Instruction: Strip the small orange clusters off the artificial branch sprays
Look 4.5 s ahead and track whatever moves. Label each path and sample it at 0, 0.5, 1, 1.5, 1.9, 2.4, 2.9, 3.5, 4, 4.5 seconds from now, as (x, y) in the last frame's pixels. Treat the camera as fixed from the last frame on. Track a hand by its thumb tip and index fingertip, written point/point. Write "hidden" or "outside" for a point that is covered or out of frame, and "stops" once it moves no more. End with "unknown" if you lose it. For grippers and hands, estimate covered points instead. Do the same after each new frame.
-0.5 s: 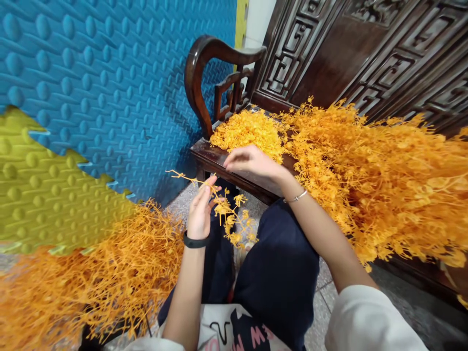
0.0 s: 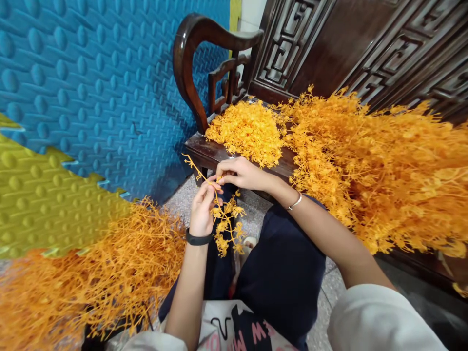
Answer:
orange artificial branch spray: (222, 209) (210, 210) (211, 203) (226, 202) (224, 200) (220, 185) (224, 201) (222, 194) (207, 188) (218, 196)
left hand: (214, 186)/(221, 189) (195, 183)/(200, 179) (197, 183)/(201, 176) (222, 193)/(214, 190) (218, 192)/(211, 192) (218, 192)/(211, 188) (224, 195)/(217, 195) (214, 186)/(215, 185) (199, 186)/(200, 186) (210, 188)/(211, 191)
right hand: (218, 182)/(221, 185) (258, 116)/(258, 111) (219, 198)/(214, 190) (209, 179)/(214, 179) (223, 147)/(224, 150) (252, 114)/(260, 93) (216, 195)/(215, 192) (209, 170)/(210, 175) (266, 118)/(264, 111) (211, 173)/(209, 172)

